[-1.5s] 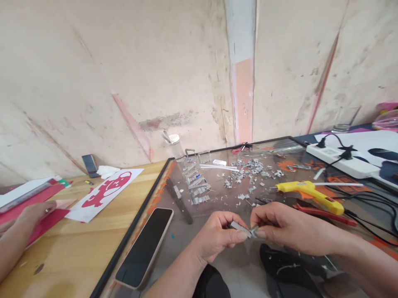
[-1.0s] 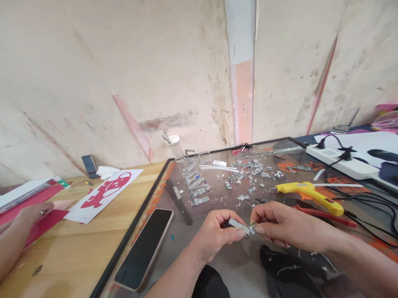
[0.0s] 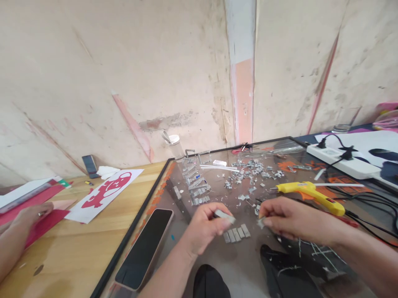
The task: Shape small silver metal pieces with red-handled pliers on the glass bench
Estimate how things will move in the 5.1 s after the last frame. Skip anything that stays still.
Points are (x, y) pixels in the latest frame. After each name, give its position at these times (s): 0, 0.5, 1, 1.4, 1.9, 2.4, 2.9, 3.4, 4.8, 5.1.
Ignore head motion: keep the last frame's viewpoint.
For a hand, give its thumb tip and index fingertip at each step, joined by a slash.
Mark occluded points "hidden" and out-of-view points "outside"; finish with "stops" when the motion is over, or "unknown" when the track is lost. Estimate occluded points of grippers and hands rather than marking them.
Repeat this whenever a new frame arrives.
flat silver metal strip: (225, 217) (233, 216) (241, 225) (251, 253) (248, 259) (252, 245) (252, 252) (252, 249) (252, 254) (252, 254)
short silver metal piece: hidden hidden (223, 223) (213, 222) (218, 227) (225, 233) (232, 240) (235, 244) (242, 254) (243, 254)
left hand: (235, 223)/(231, 220) (240, 221)/(236, 211) (244, 240)/(244, 216) (216, 230)/(228, 220) (232, 254)/(230, 250) (227, 236)/(230, 236) (228, 237)/(233, 238) (238, 252)/(237, 246) (241, 258)/(242, 257) (241, 257)/(242, 257)
right hand: (262, 223)/(268, 227) (256, 203)/(254, 205) (248, 221)/(255, 227) (256, 241)/(261, 249) (259, 259)/(252, 259) (254, 239)/(265, 251) (257, 243)/(262, 255) (261, 250)/(258, 249) (263, 253)/(261, 252) (263, 252)/(261, 252)

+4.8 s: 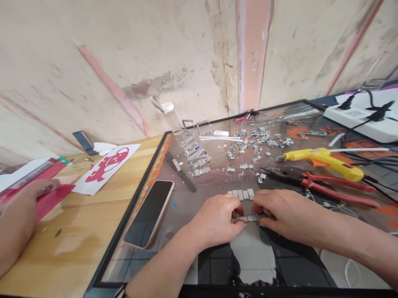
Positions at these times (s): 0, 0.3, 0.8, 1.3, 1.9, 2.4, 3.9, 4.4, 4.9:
yellow hot glue gun: (322, 159) (322, 159) (322, 159) (322, 159) (322, 159) (322, 159) (317, 149) (298, 145) (288, 172)
left hand: (242, 222)/(242, 221) (241, 222)/(242, 221) (241, 222)/(242, 221) (242, 223)/(244, 220) (244, 224)/(245, 219) (240, 220)/(243, 220) (242, 216)/(242, 214) (243, 221)/(243, 212) (237, 218)/(241, 215)
right hand: (264, 217)/(262, 216) (264, 216)/(262, 216) (265, 216)/(263, 217) (266, 217)/(259, 216) (275, 211)/(271, 210) (264, 214)/(261, 216) (323, 154)/(333, 162) (306, 171)/(297, 163) (300, 194)/(284, 185)

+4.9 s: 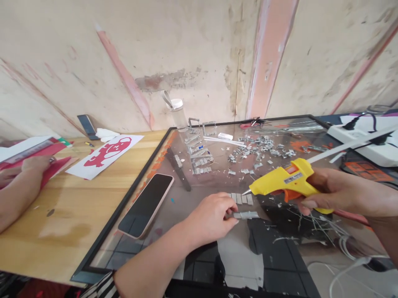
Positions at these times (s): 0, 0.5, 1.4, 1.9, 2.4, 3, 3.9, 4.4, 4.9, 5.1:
yellow hot glue gun: (291, 180) (279, 196) (275, 200) stops
right hand: (300, 203)/(284, 193) (295, 214)/(278, 206) (287, 212)/(287, 213) (289, 214)/(287, 213) (286, 214)/(285, 213) (291, 216)/(285, 212) (286, 213)/(287, 213) (287, 214)/(287, 214) (287, 214)/(289, 214) (284, 212)/(287, 213)

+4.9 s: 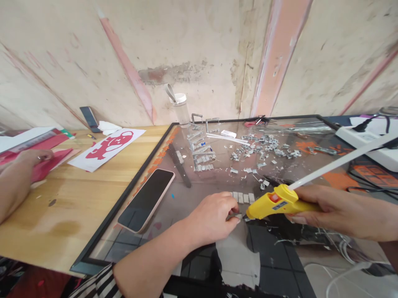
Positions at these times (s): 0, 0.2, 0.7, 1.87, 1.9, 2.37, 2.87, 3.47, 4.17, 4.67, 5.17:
yellow hot glue gun: (279, 202) (278, 200) (279, 201) (279, 193) (281, 191) (319, 153) (315, 160) (311, 169) stops
right hand: (291, 217)/(293, 217) (288, 214)/(291, 215) (290, 216)/(292, 217) (291, 211)/(281, 204) (291, 209)/(281, 202) (319, 158)/(317, 162) unknown

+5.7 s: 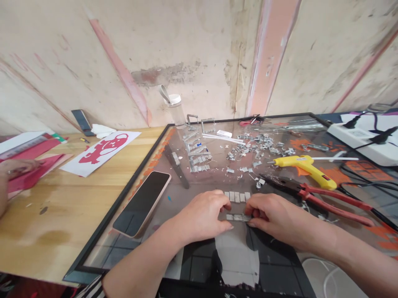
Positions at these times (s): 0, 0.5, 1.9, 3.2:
row of joined silver metal plates: (238, 197) (238, 197) (234, 192) (230, 188)
left hand: (230, 226)/(230, 214) (235, 208)/(225, 201) (223, 196)/(230, 194) (218, 186)/(214, 195)
right hand: (255, 219)/(252, 220) (258, 214)/(253, 213) (253, 200)/(244, 195) (251, 191)/(244, 195)

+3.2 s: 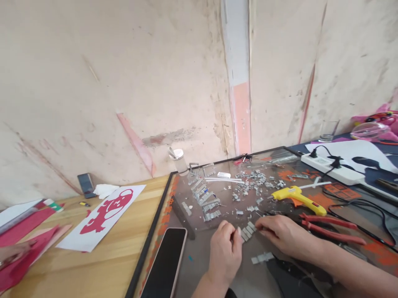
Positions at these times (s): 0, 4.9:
left hand: (236, 232)/(236, 243) (241, 232)/(245, 228)
right hand: (265, 231)/(260, 236) (267, 155)/(264, 155)

